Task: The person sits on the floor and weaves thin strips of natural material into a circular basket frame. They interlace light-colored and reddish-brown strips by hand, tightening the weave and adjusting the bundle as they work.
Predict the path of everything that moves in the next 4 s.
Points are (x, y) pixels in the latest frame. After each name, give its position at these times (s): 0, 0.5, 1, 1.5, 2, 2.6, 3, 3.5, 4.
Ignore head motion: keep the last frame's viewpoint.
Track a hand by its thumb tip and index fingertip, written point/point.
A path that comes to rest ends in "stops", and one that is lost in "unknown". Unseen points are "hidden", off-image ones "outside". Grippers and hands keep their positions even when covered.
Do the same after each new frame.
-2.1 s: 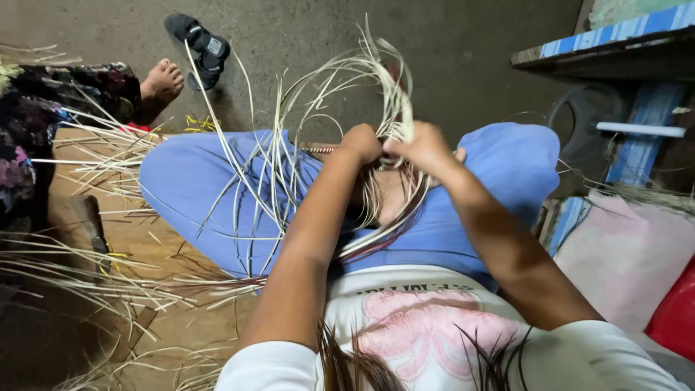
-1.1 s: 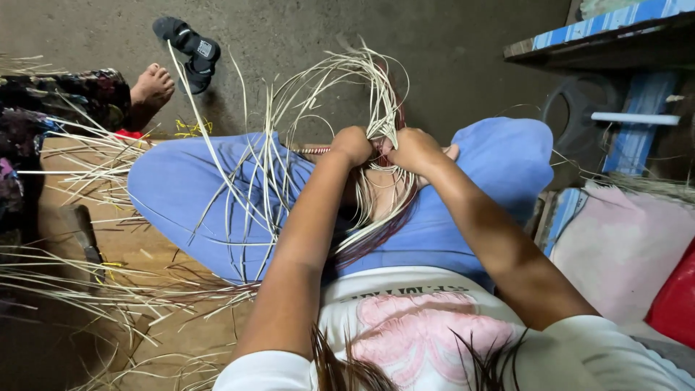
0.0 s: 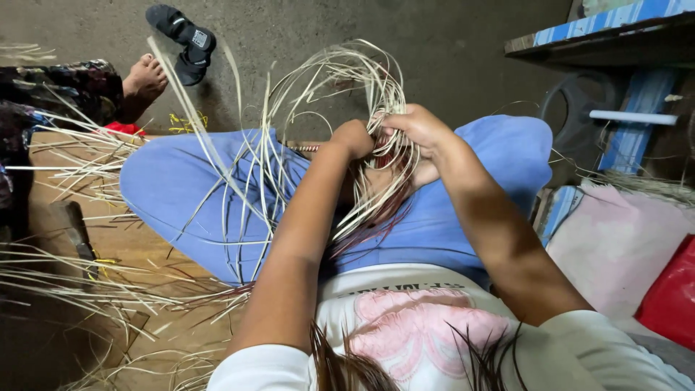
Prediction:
right hand: (380, 123)/(384, 129) (380, 133)/(381, 133) (376, 154)/(378, 150) (384, 156)/(389, 149) (392, 147)/(387, 139) (382, 158)/(394, 155) (381, 134)/(383, 142) (389, 130)/(396, 127) (379, 159)/(395, 155)

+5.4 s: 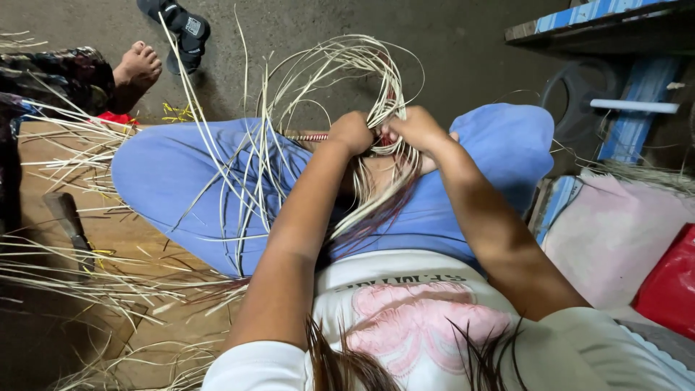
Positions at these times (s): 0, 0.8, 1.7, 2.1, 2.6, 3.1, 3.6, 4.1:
right hand: (386, 123)/(384, 133) (385, 122)/(393, 122) (380, 140)/(385, 131) (387, 136)/(393, 126) (383, 149)/(398, 148) (384, 133)/(392, 139) (382, 126)/(386, 114) (387, 120)/(394, 119)

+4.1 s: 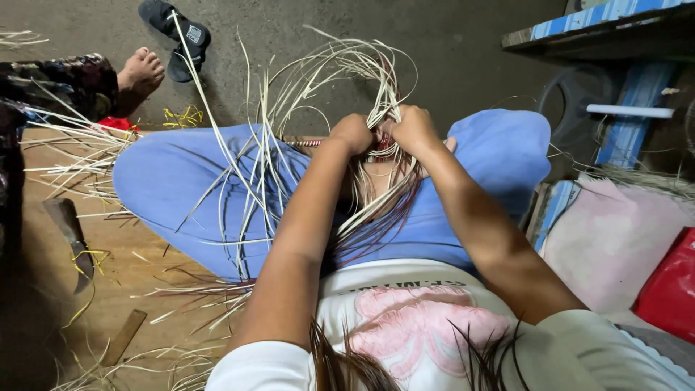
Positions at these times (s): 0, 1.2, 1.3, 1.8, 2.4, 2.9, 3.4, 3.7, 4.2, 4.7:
basket weaving of light and reddish-brown strips: (380, 136) (384, 138) (384, 136) (378, 130) (377, 111) (363, 110) (358, 106) (357, 99) (358, 88) (348, 95)
left hand: (375, 134)/(372, 133) (374, 132)/(374, 132) (376, 133)/(377, 133) (371, 119)/(370, 121) (374, 102)/(379, 104) (373, 84)/(364, 91) (355, 79)/(350, 83) (355, 60)/(353, 64) (333, 55)/(337, 59) (279, 48)/(290, 51)
right hand: (385, 125)/(392, 124) (380, 135)/(396, 135) (385, 124)/(387, 121) (385, 123)/(390, 114) (418, 103)/(356, 124) (364, 192)/(355, 190) (399, 173)/(401, 169) (390, 125)/(378, 116) (389, 61)/(381, 53) (377, 50)/(386, 58)

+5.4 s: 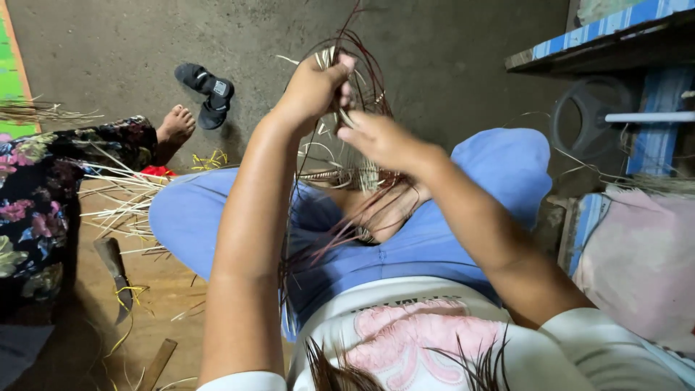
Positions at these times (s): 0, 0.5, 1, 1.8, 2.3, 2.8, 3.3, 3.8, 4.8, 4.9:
basket weaving of light and reddish-brown strips: (353, 119) (348, 124) (345, 121) (351, 134) (350, 129) (350, 136) (352, 140) (349, 148) (349, 159) (350, 160)
left hand: (352, 62)/(349, 65) (359, 135)/(352, 134) (337, 150)/(345, 139) (346, 71)/(338, 78) (351, 43)/(343, 47) (354, 32)/(349, 45) (357, 56)/(348, 87) (333, 162)/(315, 166) (245, 84)/(237, 9) (246, 73)/(237, 10)
right hand: (340, 132)/(358, 138) (333, 78)/(314, 58) (362, 46)/(332, 48) (345, 186)/(325, 161) (324, 183)/(315, 170) (342, 235)/(348, 237) (353, 87)/(350, 88) (346, 58)/(317, 48) (299, 235)/(295, 220) (287, 259)/(284, 248)

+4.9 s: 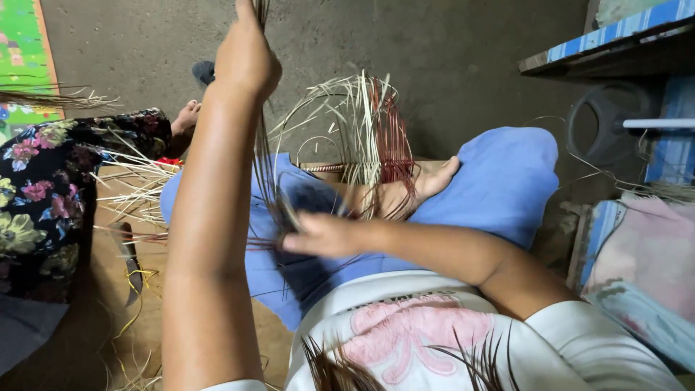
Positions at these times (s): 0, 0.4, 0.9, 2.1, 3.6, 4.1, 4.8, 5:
basket weaving of light and reddish-brown strips: (353, 147) (362, 152) (367, 151) (385, 155) stops
left hand: (254, 59)/outside (376, 131)/(360, 131) (395, 184)/(399, 171) (386, 162)/(379, 153) (387, 157)/(384, 158) (389, 160)/(386, 158) stops
right hand: (288, 242)/(287, 233) (300, 277)/(300, 265) (386, 144)/(390, 142) (400, 130)/(400, 123) (394, 166)/(402, 168) (402, 113)/(401, 118) (388, 145)/(394, 147) (384, 177)/(394, 176)

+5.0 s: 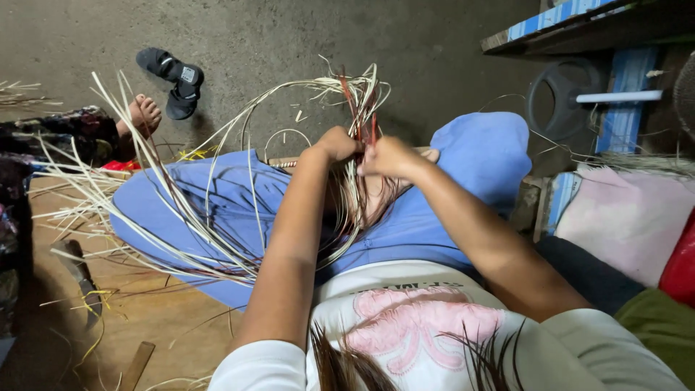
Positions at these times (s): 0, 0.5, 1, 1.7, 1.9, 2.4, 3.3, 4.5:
right hand: (358, 172)/(367, 169) (367, 165)/(380, 159) (369, 131)/(363, 131) (360, 165)/(373, 159) (362, 151)/(361, 143) (370, 160)/(382, 155) (369, 137)/(373, 135) (373, 127)/(371, 133)

